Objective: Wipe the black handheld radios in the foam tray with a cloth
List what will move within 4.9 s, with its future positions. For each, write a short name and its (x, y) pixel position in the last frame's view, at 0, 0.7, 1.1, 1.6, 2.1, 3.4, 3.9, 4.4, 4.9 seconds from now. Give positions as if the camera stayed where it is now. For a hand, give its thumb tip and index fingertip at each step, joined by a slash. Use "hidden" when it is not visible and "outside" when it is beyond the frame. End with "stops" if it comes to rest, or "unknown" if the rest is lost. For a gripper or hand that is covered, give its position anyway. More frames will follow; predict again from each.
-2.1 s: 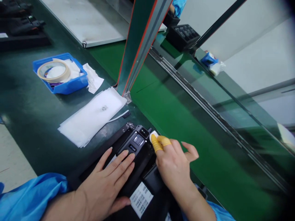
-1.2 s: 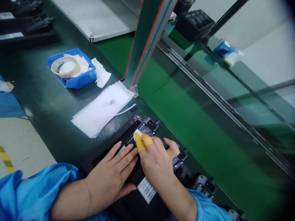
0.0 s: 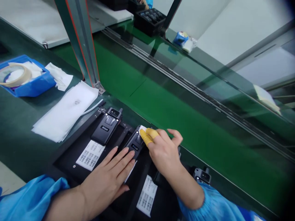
small white wiping cloth: (142, 130) (144, 129) (157, 129) (160, 134) (153, 142) (154, 144) (141, 149) (154, 152) (170, 143)
left hand: (132, 183)/(135, 163) (132, 180)/(136, 163) (131, 181)/(136, 163) (133, 180)/(136, 163) (132, 180)/(136, 163) (131, 183)/(136, 164) (130, 188)/(133, 168) (129, 190)/(134, 169) (126, 190)/(133, 169)
right hand: (152, 140)/(145, 142) (154, 141)/(147, 143) (166, 139)/(159, 146) (168, 144)/(163, 150) (167, 153)/(161, 156) (164, 159)/(155, 160) (148, 162)/(140, 161) (164, 169)/(155, 171) (179, 159)/(177, 167)

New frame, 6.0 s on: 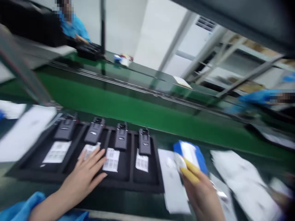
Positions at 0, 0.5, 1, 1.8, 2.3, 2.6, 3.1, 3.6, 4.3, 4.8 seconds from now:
small white wiping cloth: (179, 161) hidden hidden (153, 132) (128, 128) (125, 127) (128, 129) (125, 128) (125, 126) (131, 126)
left hand: (104, 171)/(108, 159) (103, 186)/(105, 175) (126, 182)/(130, 169) (132, 181)/(131, 156) (127, 167)/(128, 153) (127, 165)/(128, 152) stops

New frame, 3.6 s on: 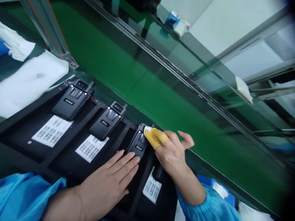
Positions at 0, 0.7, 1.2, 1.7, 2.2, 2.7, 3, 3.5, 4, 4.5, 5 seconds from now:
small white wiping cloth: (147, 130) (148, 125) (155, 129) (149, 131) (147, 125) (152, 125) (141, 124) (157, 129) (158, 126) (156, 131) (163, 134)
left hand: (132, 187)/(140, 168) (130, 185)/(138, 166) (130, 185)/(139, 167) (128, 182)/(139, 166) (125, 181)/(138, 167) (123, 180)/(138, 166) (124, 181)/(138, 166) (124, 181)/(140, 167) (125, 181)/(139, 166) (130, 184)/(139, 167) (132, 188)/(139, 167)
right hand: (157, 139)/(148, 139) (157, 137)/(150, 141) (165, 140)/(155, 139) (163, 141)/(153, 141) (158, 137)/(149, 138) (161, 137)/(153, 140) (156, 136)/(148, 136) (165, 140)/(154, 137) (166, 138)/(156, 136) (166, 145)/(157, 147) (171, 146)/(163, 151)

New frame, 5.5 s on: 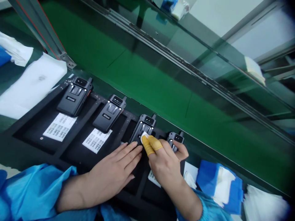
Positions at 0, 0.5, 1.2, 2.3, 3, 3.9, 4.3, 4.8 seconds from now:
small white wiping cloth: (144, 136) (148, 138) (200, 145) (177, 133) (180, 135) (182, 132) (191, 140) (189, 138)
left hand: (136, 174)/(142, 156) (136, 171)/(140, 156) (164, 211)/(173, 176) (160, 188)/(170, 171) stops
right hand: (152, 150)/(144, 148) (156, 151)/(148, 150) (211, 162)/(199, 158) (188, 149)/(177, 149) (194, 148)/(182, 148) (196, 148)/(184, 145) (202, 155)/(190, 153) (202, 152)/(188, 146)

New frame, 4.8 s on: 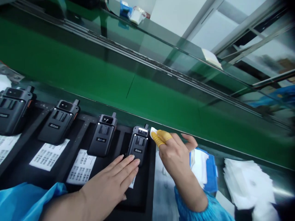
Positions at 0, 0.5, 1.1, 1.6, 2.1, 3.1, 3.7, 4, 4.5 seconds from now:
small white wiping cloth: (153, 131) (141, 148) (145, 150) (158, 152) (188, 207) (167, 200) stops
small white wiping cloth: hidden hidden hidden hidden hidden (216, 207) outside (216, 215) (189, 167)
left hand: (130, 191)/(138, 170) (131, 191)/(138, 170) (130, 191)/(138, 171) (130, 188)/(137, 170) (131, 206)/(136, 174) outside outside outside (125, 212)/(137, 190)
right hand: (165, 142)/(152, 140) (153, 161)/(141, 155) (156, 163)/(144, 158) (171, 171)/(159, 166) outside/(187, 205) outside/(201, 210) outside outside (206, 194)/(193, 179)

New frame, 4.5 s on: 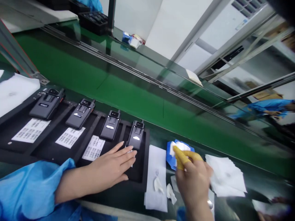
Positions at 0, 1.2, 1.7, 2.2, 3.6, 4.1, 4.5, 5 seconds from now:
small white wiping cloth: (173, 149) (151, 128) (228, 189) (191, 163) (157, 130) (138, 137) (169, 149) (203, 188)
left hand: (128, 177)/(137, 162) (125, 175)/(136, 156) (134, 165)/(142, 149) (123, 168)/(135, 154) (123, 168)/(136, 155) (126, 172)/(135, 155) (124, 167)/(136, 154) (128, 169)/(134, 153)
right hand: (183, 163)/(176, 157) (159, 136)/(152, 138) (234, 210)/(225, 201) (195, 178)/(189, 172) (165, 140)/(158, 141) (145, 148)/(137, 145) (175, 164)/(169, 165) (214, 210)/(205, 207)

